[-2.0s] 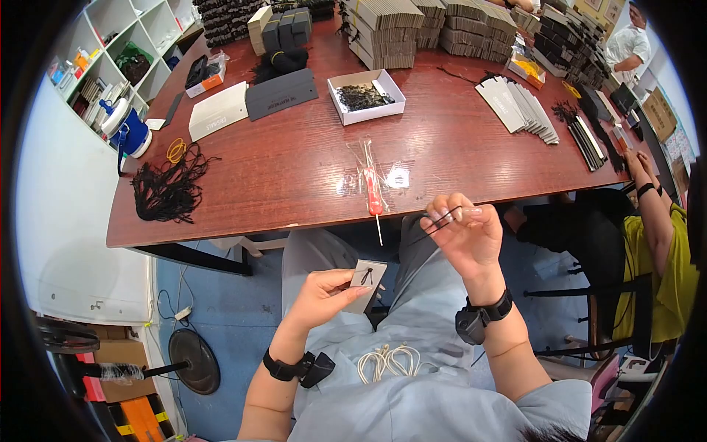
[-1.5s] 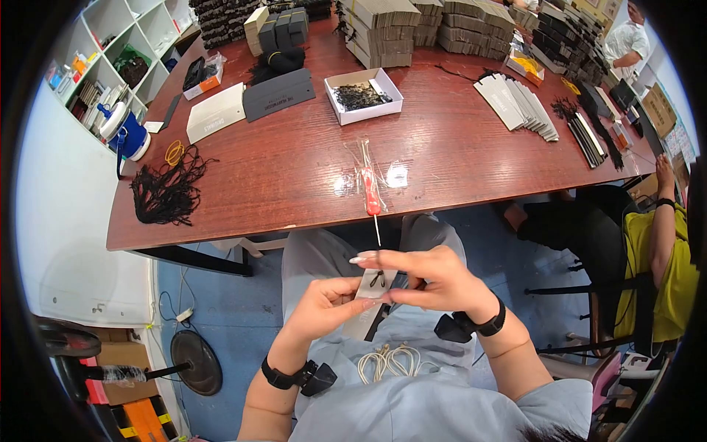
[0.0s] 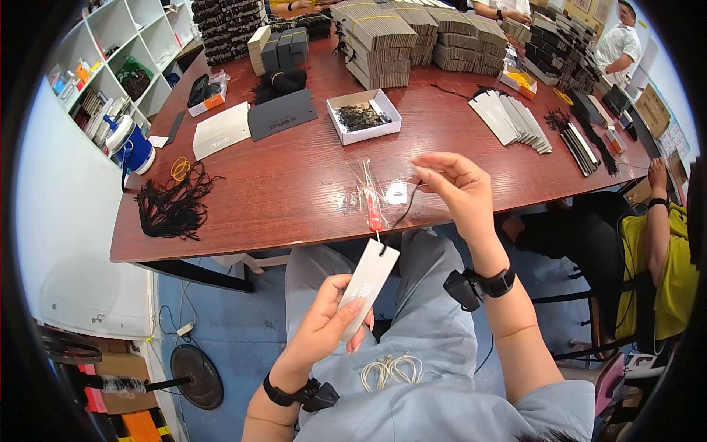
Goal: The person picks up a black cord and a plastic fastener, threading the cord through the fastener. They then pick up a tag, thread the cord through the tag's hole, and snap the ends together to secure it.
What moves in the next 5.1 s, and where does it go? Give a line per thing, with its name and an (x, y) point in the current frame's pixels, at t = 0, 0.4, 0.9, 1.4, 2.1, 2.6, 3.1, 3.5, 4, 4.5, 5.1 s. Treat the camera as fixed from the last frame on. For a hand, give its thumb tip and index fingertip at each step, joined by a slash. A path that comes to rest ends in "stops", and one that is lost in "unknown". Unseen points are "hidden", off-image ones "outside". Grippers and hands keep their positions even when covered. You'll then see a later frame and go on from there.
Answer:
beige paper hang tag: (366, 287) (364, 213) (498, 120) hidden hidden hidden hidden hidden hidden hidden hidden
black cord: (408, 209) (342, 167) hidden hidden hidden hidden hidden hidden hidden hidden hidden
black cord: hidden hidden hidden (202, 179) (211, 161) (346, 94) (346, 145) (342, 148) (335, 141) (341, 127) (345, 99)
small cord fastener: hidden hidden hidden hidden hidden hidden hidden hidden (351, 129) (363, 103) (358, 82)
left hand: (358, 303)/(364, 286) (359, 228)/(363, 204) (289, 215)/(289, 194) (202, 181)/(201, 175) (212, 148)/(203, 145) (325, 81)/(318, 82) (342, 118)/(346, 98) (338, 127)/(334, 121) (336, 89)/(335, 91) (352, 94)/(354, 95) (342, 96)/(343, 89)
right hand: (428, 170)/(426, 159) (381, 286)/(376, 268) (505, 133)/(511, 131) (412, 72)/(413, 74) (397, 84)/(395, 89) (389, 87)/(385, 92) (381, 91)/(379, 97) (372, 95)/(370, 101) (357, 133)/(360, 122) (370, 104)/(373, 102) (369, 80)/(363, 83)

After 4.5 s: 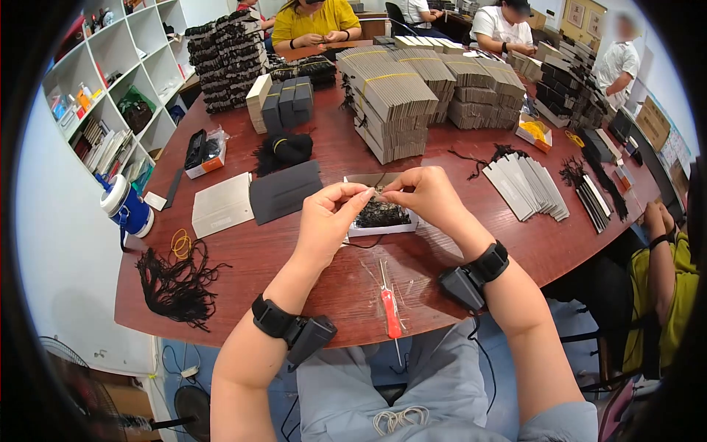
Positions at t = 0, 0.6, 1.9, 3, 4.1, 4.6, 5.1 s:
black cord: (356, 227) (361, 200) (351, 218) (343, 233) (353, 224) stops
small cord fastener: (379, 193) (375, 176) (368, 191) hidden (371, 188) stops
left hand: (369, 193)/(371, 191) (357, 197)/(358, 188) (361, 195)/(364, 180) (351, 187)/(356, 179) (360, 193)/(364, 190) stops
right hand: (387, 196)/(390, 190) (389, 176)/(380, 175) (377, 198)/(370, 192) (391, 237)/(384, 235) (392, 196)/(391, 189) (383, 206)/(377, 172) (385, 205)/(377, 182)

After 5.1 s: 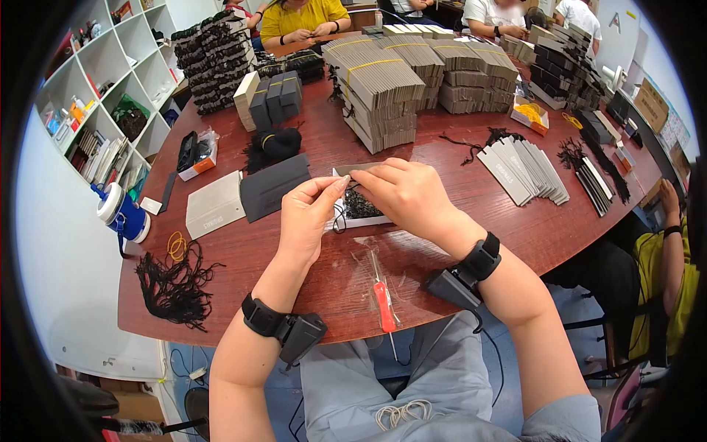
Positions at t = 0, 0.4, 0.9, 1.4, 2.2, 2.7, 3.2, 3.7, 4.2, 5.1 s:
black cord: (340, 213) (340, 209) (335, 201) (347, 218) (359, 195) (358, 203) (354, 193) (363, 201) (361, 211) (368, 206)
small cord fastener: (350, 178) (356, 182) hidden hidden hidden hidden hidden (352, 191) (352, 194) (353, 199)
left hand: (340, 182)/(345, 180) (347, 187)/(351, 181) (338, 183)/(346, 177) (350, 198)/(356, 195) (350, 192)/(355, 189) (352, 203)/(353, 178) (349, 199)/(351, 183) (355, 205)/(367, 203) (355, 214)/(361, 205) (355, 210)/(361, 212)
right hand: (372, 195)/(361, 171) (372, 186)/(366, 179) (382, 152)/(375, 142) (374, 199)/(364, 181) (376, 165)/(370, 177) (364, 187)/(373, 190) (361, 189)/(363, 193) (360, 188)/(351, 189) (356, 197)/(347, 198) (361, 193)/(351, 195)

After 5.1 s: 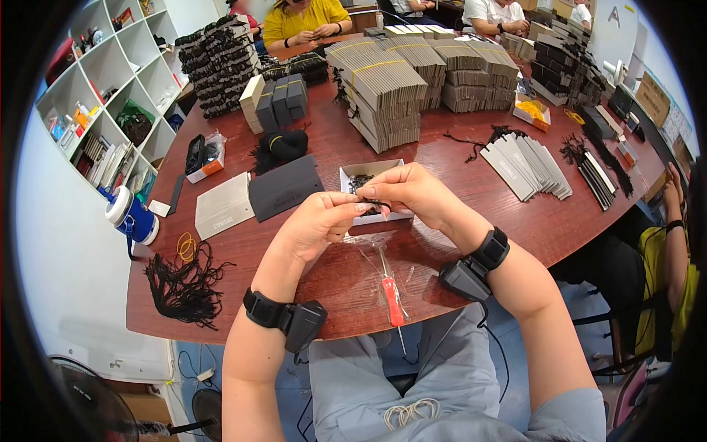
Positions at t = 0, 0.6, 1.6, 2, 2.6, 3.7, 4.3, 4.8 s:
black cord: (376, 203) (377, 200) (375, 202) (370, 192) (359, 188) (361, 178) (363, 180) (361, 174)
small cord fastener: (360, 197) (364, 193) (363, 188) (362, 187) hidden (355, 176) stops
left hand: (363, 207)/(368, 209) (361, 201)/(369, 205) (362, 202)/(375, 208) (358, 194)/(370, 196) (355, 191)/(364, 190) (347, 180)/(355, 174) (350, 185)/(354, 176) (344, 177)/(347, 167)
right hand: (368, 190)/(359, 193) (369, 183)/(361, 189) (366, 187)/(358, 191) (369, 176)/(358, 181) (369, 183)/(373, 177) (373, 173)/(361, 182) (373, 176)/(360, 184) (376, 167)/(367, 172)

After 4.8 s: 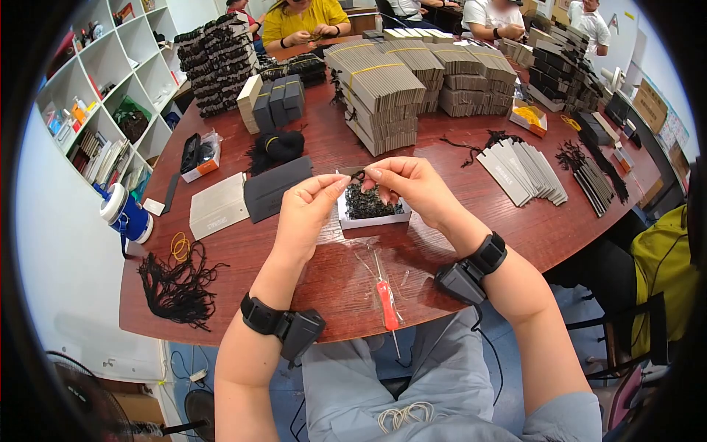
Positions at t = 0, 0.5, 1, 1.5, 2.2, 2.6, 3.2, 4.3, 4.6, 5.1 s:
small cord fastener: (356, 176) (367, 163) (364, 174) (361, 168) (360, 173) (364, 167) (359, 176) (367, 163) (360, 172) (360, 174)
left hand: (341, 180)/(344, 169) (346, 195)/(357, 171) (353, 193)/(359, 185) (344, 185)/(355, 180) (350, 186)/(359, 182) (349, 186)/(363, 182) (349, 186)/(363, 184) (349, 184)/(358, 173) (366, 194)/(368, 176) (348, 183)/(358, 181)
right hand: (373, 170)/(364, 175) (379, 164)/(372, 165) (373, 176)/(370, 172) (373, 174)/(372, 167) (374, 176)/(374, 170) (377, 170)/(379, 164) (381, 161)/(380, 153) (382, 166)/(379, 160) (373, 178)/(371, 171) (375, 177)/(372, 171)

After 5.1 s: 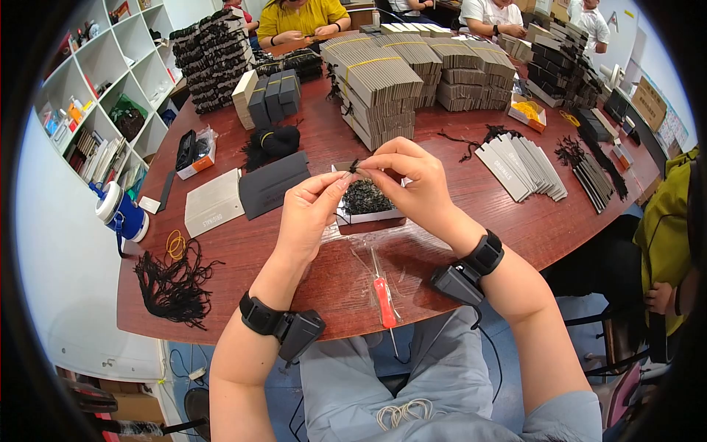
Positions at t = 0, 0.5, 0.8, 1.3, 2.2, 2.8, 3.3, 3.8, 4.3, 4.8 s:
black cord: (353, 169) (357, 181) (357, 176) (363, 176) (363, 171) (365, 180) (366, 184) (356, 186) (364, 185) (366, 188)
small cord fastener: (356, 169) (359, 174) (361, 169) (366, 167) (366, 164) (365, 179) (365, 183) stops
left hand: (343, 178)/(354, 176) (350, 185)/(361, 180) (348, 185)/(357, 176) (353, 189)/(363, 172) (354, 185)/(361, 174) (356, 190)/(363, 182) (356, 193)/(362, 184) (356, 191)/(365, 184) (363, 193)/(374, 187) (363, 195)/(372, 190)
right hand: (371, 172)/(368, 166) (366, 172)/(363, 168) (366, 165)/(370, 170) (371, 165)/(375, 167) (372, 156)/(368, 152) (377, 172)/(363, 162) (376, 186)/(362, 177) (369, 186)/(367, 177) (371, 163)/(364, 164) (365, 181)/(364, 178)

